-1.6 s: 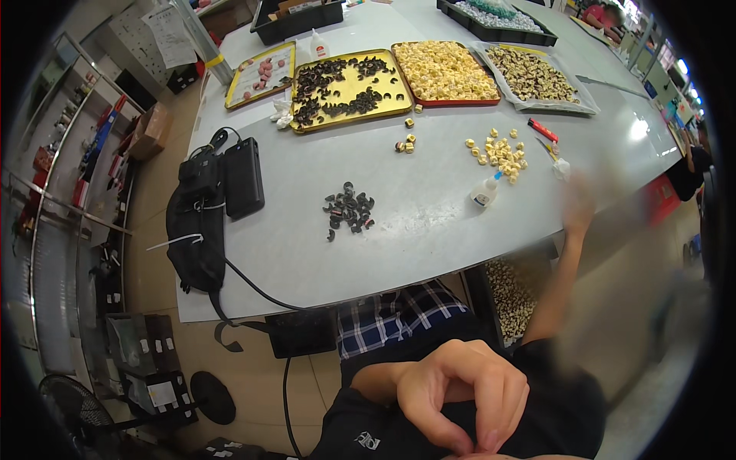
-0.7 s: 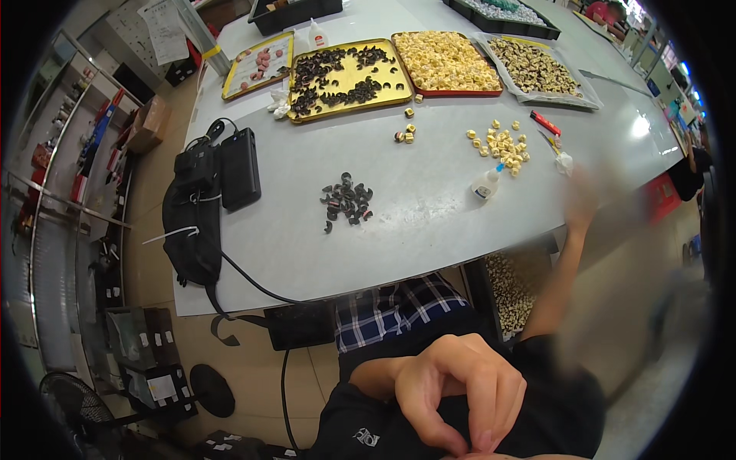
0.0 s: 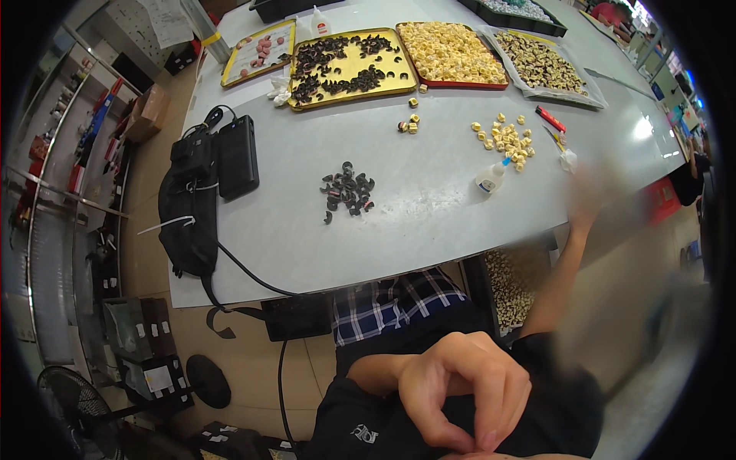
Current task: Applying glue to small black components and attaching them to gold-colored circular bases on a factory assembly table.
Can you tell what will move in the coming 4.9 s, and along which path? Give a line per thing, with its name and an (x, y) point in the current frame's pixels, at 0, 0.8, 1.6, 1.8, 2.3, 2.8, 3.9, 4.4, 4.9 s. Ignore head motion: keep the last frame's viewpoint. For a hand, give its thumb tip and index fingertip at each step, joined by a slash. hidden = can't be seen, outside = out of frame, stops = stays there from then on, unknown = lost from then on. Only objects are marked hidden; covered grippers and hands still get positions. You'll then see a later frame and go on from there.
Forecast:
left hand: (456, 454)/(481, 441) (458, 451)/(476, 436) (444, 442)/(465, 435) (439, 443)/(464, 436) (456, 448)/(465, 435) (465, 450)/(470, 441) outside/(441, 452) (393, 450)/(417, 452) (399, 451)/(429, 452)

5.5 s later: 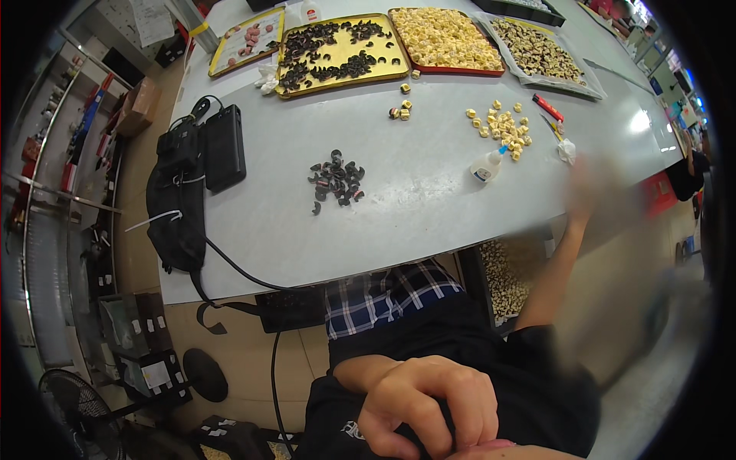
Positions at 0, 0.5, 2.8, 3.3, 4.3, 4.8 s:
left hand: outside/(433, 455) outside outside (404, 454)/(481, 440) (426, 431)/(464, 423) (443, 443)/(470, 435)

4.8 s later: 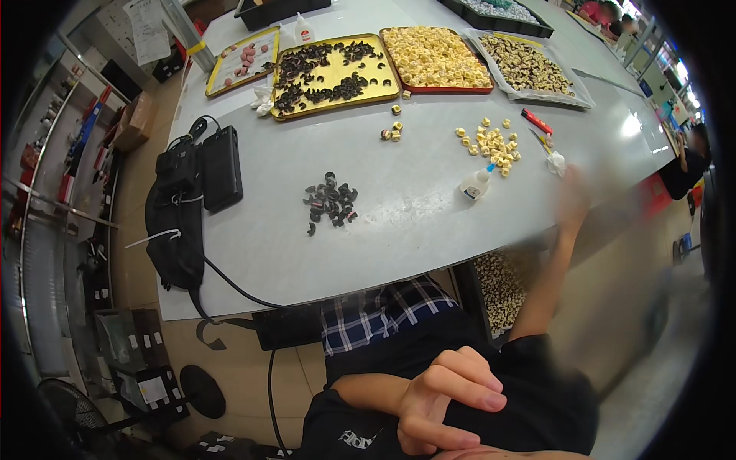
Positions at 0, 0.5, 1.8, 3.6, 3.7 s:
left hand: (438, 449)/(464, 441) (439, 447)/(464, 445) (452, 447)/(468, 444) (432, 348)/(449, 343) (437, 341)/(453, 335)

